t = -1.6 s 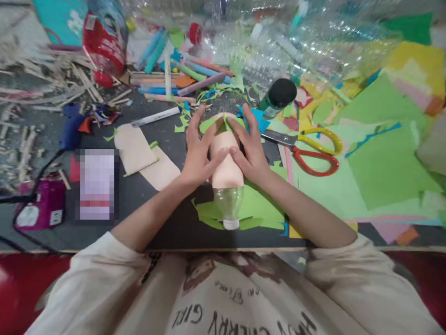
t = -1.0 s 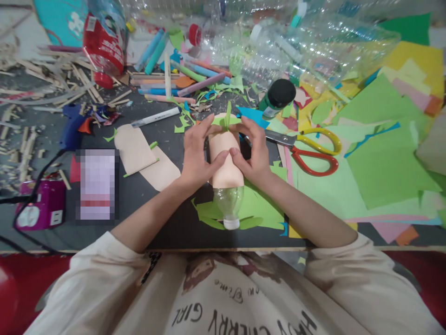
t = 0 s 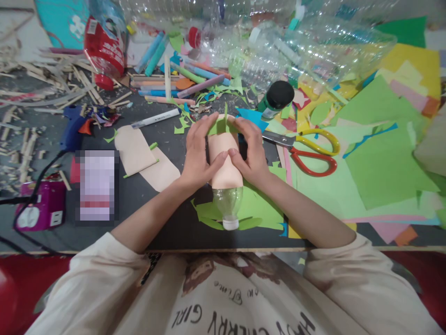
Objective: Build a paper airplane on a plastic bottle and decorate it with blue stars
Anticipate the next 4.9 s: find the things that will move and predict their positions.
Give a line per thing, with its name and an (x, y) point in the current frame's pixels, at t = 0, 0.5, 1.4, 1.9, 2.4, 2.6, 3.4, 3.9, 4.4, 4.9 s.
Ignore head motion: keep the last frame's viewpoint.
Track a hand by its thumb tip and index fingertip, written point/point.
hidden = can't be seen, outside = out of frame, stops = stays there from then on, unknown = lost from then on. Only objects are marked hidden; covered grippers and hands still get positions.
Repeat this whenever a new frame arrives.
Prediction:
left hand: (225, 159)/(215, 119) (225, 158)/(227, 125) (227, 155)/(224, 135) (225, 158)/(216, 125) (224, 157)/(219, 122) (225, 157)/(219, 121) (225, 156)/(221, 129) (225, 157)/(222, 125) (225, 158)/(225, 124) unknown
right hand: (229, 153)/(231, 121) (226, 151)/(224, 128) (226, 151)/(219, 125) (227, 153)/(236, 115) (227, 154)/(236, 120) (228, 154)/(234, 119) (229, 151)/(221, 126) (228, 152)/(224, 122) (225, 151)/(222, 125) (228, 154)/(230, 121)

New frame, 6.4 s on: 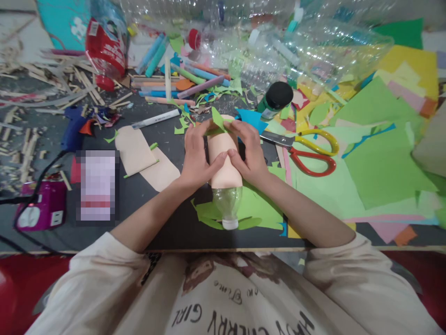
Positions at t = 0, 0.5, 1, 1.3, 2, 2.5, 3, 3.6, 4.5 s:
peach paper wing with green edge: (135, 151) (135, 151) (135, 151) (135, 151) (135, 151) (135, 151) (135, 151) (137, 155) (195, 138)
left hand: (225, 158)/(212, 124) (225, 158)/(215, 121) (225, 155)/(222, 128) (225, 155)/(222, 129) (227, 159)/(223, 126) (226, 159)/(224, 123) (226, 158)/(224, 136) (154, 151)/(150, 148) (180, 160)/(181, 153)
right hand: (228, 153)/(227, 123) (227, 153)/(241, 114) (228, 150)/(228, 129) (228, 149)/(227, 127) (228, 148)/(222, 127) (228, 149)/(223, 130) (229, 149)/(223, 133) (245, 149)/(238, 147) (244, 188)/(227, 183)

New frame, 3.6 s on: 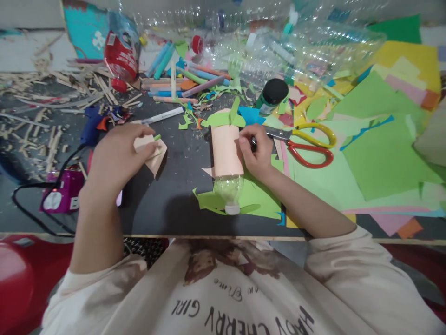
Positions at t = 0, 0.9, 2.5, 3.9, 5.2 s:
peach paper wing with green edge: (145, 145) (194, 126) (267, 138) (259, 140) (258, 141)
blue hot glue gun: (91, 126) (91, 126) (106, 89) (187, 149) (185, 147)
left hand: (159, 142)/(156, 141) (181, 147)/(182, 140) (133, 114)/(117, 108) (194, 160)/(182, 161) (190, 158)/(181, 155)
right hand: (242, 139)/(236, 139) (240, 174)/(225, 171) (251, 140)/(251, 160) (250, 144)/(251, 167) (246, 149)/(248, 169)

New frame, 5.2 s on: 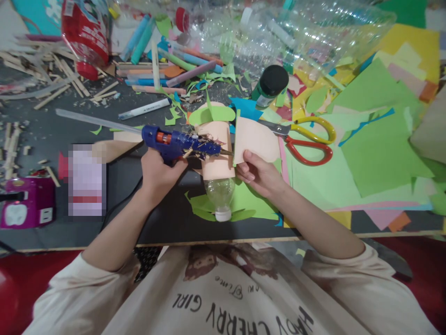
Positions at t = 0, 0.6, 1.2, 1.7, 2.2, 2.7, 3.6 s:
peach paper wing with green edge: (256, 141) (255, 144) (254, 147) (253, 148) stops
blue hot glue gun: (174, 145) (171, 142) (167, 139) (163, 137) (160, 135) (158, 134) (153, 131)
left hand: (179, 158)/(169, 155) (177, 156)/(167, 150) (175, 154)/(166, 146) (173, 152)/(159, 143) (171, 151)/(157, 140) (170, 148)/(158, 138) (166, 146)/(153, 135)
right hand: (243, 150)/(245, 170) (241, 153)/(245, 173) (240, 155)/(248, 177) (239, 157)/(245, 177) (239, 159)/(247, 178) (238, 159)/(248, 179) (237, 163)/(249, 181)

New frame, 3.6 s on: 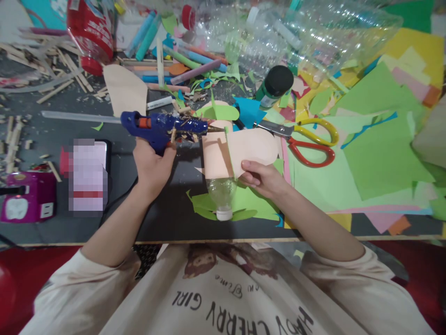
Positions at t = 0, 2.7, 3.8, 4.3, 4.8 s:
peach paper wing with green edge: (254, 150) (270, 138) (268, 146) stops
blue hot glue gun: (157, 128) (53, 122) stops
left hand: (169, 143)/(156, 132) (135, 127)/(109, 95) (214, 172)/(220, 157) (218, 188)/(225, 156) (212, 176)/(221, 151)
right hand: (241, 162)/(251, 181) (256, 150)/(262, 164) (245, 156)/(250, 165) (243, 155)/(251, 167) (243, 158)/(242, 158)

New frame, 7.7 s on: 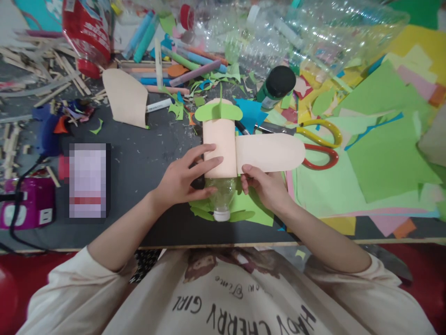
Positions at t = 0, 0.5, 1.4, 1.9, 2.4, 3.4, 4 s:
right hand: (240, 165)/(242, 174) (238, 165)/(241, 184) (239, 172)/(232, 154) (239, 171)/(231, 157) (238, 172)/(227, 162) (238, 172)/(229, 162) (237, 178)/(227, 157)

